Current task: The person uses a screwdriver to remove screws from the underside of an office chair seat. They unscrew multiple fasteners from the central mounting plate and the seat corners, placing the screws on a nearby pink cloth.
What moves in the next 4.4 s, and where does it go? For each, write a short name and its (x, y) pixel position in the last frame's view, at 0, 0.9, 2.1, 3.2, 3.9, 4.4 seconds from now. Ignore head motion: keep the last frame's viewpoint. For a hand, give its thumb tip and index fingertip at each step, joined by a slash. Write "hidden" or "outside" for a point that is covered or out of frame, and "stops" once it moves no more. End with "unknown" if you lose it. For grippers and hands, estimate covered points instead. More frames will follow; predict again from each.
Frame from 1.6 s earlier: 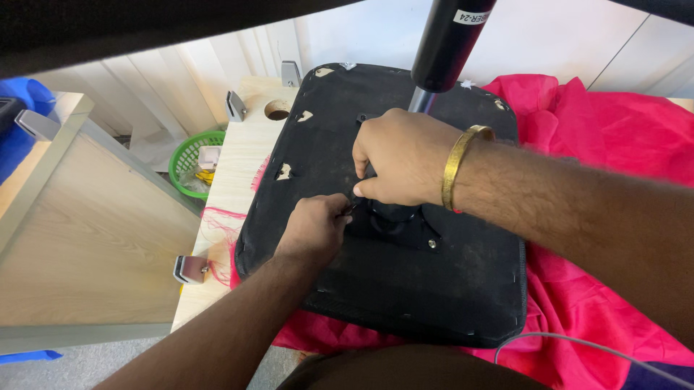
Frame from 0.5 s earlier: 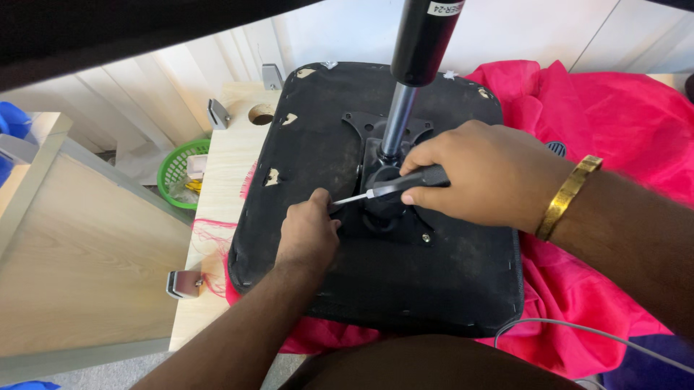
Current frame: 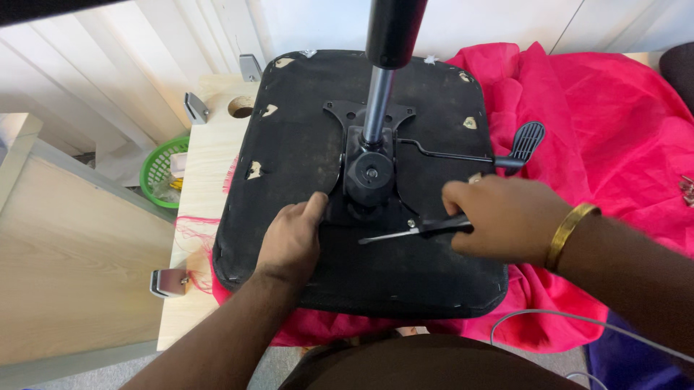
black-handled screwdriver: (421, 230) (457, 257) (623, 202) (539, 198) (675, 193) (690, 183)
small metal screw: hidden (597, 225) (595, 227) (495, 237) hidden hidden
left hand: (310, 221)/(322, 204) (310, 238)/(309, 207) (308, 239)/(309, 211) (489, 246)/(487, 230) (394, 237)/(398, 235) (393, 235)/(399, 233)
right hand: (454, 242)/(455, 208) (485, 284)/(487, 264) (603, 236)/(603, 226) (510, 240)/(493, 232) (629, 219)/(636, 220) (628, 235)/(634, 234)

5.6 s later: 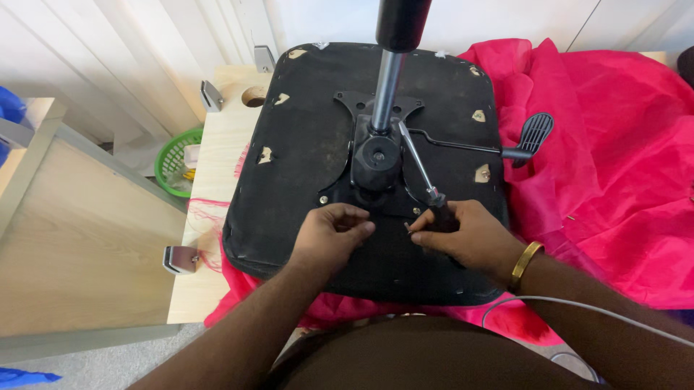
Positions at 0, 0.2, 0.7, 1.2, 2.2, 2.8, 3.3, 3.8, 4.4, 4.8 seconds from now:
black-handled screwdriver: (433, 193) (419, 198) (412, 212) (420, 221) (495, 212) (521, 182) (544, 202) (535, 204) (536, 208) (516, 218)
black office chair seat with gas lift: (372, 171) (372, 171) (372, 171) (372, 171) (376, 168) (393, 168) (392, 170) (388, 174) (389, 171) (378, 166)
small metal screw: (408, 227) (401, 236) (393, 232) (289, 172) hidden hidden hidden hidden (312, 212) (311, 208)
left hand: (371, 230)/(370, 222) (400, 242)/(402, 232) (388, 232)/(393, 238) (287, 170)/(285, 178) (216, 211)/(230, 210) (268, 218)/(267, 234) (284, 249)/(284, 248) (315, 265)/(313, 275) (312, 205)/(307, 217) (315, 205)/(309, 214)
right hand: (417, 240)/(417, 235) (409, 245)/(410, 243) (410, 251)/(401, 238) (422, 258)/(415, 250) (488, 248)/(486, 241) (514, 212)/(515, 207) (511, 229)/(520, 220) (501, 226)/(511, 214) (503, 227)/(510, 216) (493, 231)/(507, 232)

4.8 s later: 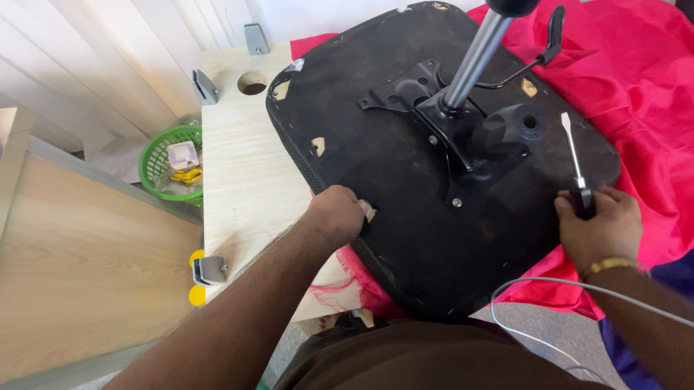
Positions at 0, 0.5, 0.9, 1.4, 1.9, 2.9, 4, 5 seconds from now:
black-handled screwdriver: (580, 182) (458, 191) (446, 187) (439, 170) (427, 169) (427, 182) (394, 171) (396, 158)
right hand: (557, 199)/(570, 197) (466, 227)/(477, 206) (476, 206)/(460, 171) (465, 185)/(468, 155) (443, 185)/(441, 154) (452, 201)/(457, 173) (417, 188)/(397, 156) (407, 175)/(401, 140)

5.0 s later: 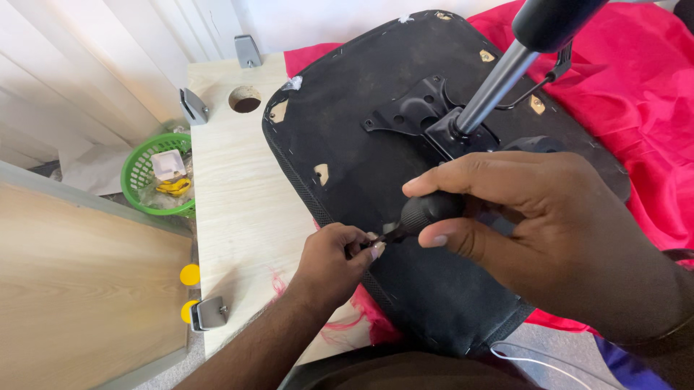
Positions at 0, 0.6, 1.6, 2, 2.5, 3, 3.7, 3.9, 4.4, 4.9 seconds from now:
black-handled screwdriver: (418, 218) (425, 216) (402, 234) (424, 233) (420, 221) (453, 210) (479, 235) (480, 235) (465, 252) (454, 264)
right hand: (433, 241)/(421, 195) (445, 234)/(421, 190) (419, 257)/(398, 217) (463, 240)/(422, 204) (449, 230)/(432, 195) (527, 200)/(500, 172) (513, 265)/(502, 243) (511, 262)/(495, 232) (507, 281)/(488, 250) (477, 280)/(484, 279)

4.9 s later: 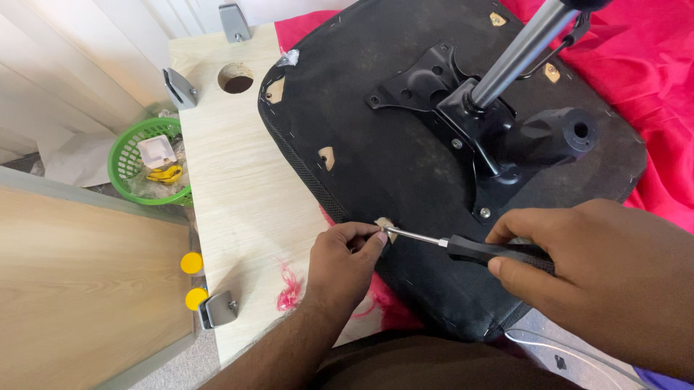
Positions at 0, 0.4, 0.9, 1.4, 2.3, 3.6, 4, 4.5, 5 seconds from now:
black-handled screwdriver: (468, 249) (467, 248) (461, 248) (440, 241) (419, 215) (417, 195) (415, 197) (454, 221) (462, 250)
left hand: (383, 235)/(383, 237) (385, 233)/(380, 223) (386, 231)/(388, 230) (387, 230)/(385, 230) (388, 236)/(384, 223) (393, 235)/(382, 232) stops
right hand: (495, 265)/(500, 262) (494, 263)/(501, 262) (486, 253)/(501, 261) (480, 248)/(473, 243) (436, 215)/(403, 201) (415, 194)/(390, 150) (399, 199)/(400, 147) (508, 243)/(503, 208) (512, 291)/(523, 277)

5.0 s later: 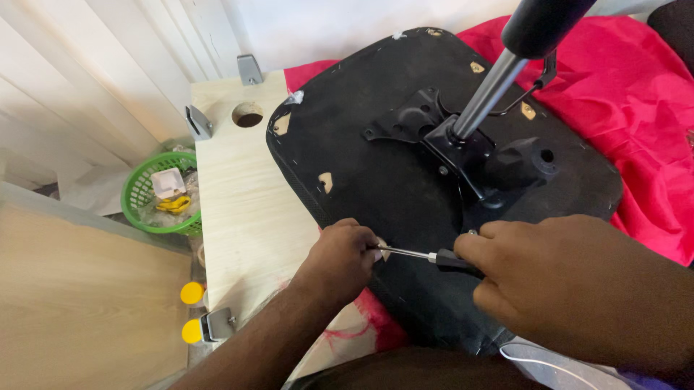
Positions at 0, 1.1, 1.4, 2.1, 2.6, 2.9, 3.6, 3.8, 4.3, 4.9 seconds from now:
black-handled screwdriver: (449, 260) (449, 264) (462, 282) (455, 250) (443, 237) (444, 235) (443, 229) (434, 224) (426, 221) (412, 224)
left hand: (378, 253)/(379, 250) (385, 248)/(380, 236) (381, 249)/(380, 240) (382, 250)/(383, 240) (382, 244)/(382, 238) (328, 210)/(335, 199) (377, 259)/(385, 215) (393, 251)/(390, 240) (392, 244)/(392, 246) (398, 247)/(390, 249)
right hand: (495, 298)/(505, 285) (472, 270)/(467, 272) (468, 274)/(455, 264) (466, 215)/(446, 235) (447, 208)/(422, 229) (446, 203)/(422, 226) (444, 193)/(416, 223) (440, 191)/(412, 221) (448, 173)/(423, 212) (454, 230)/(412, 206)

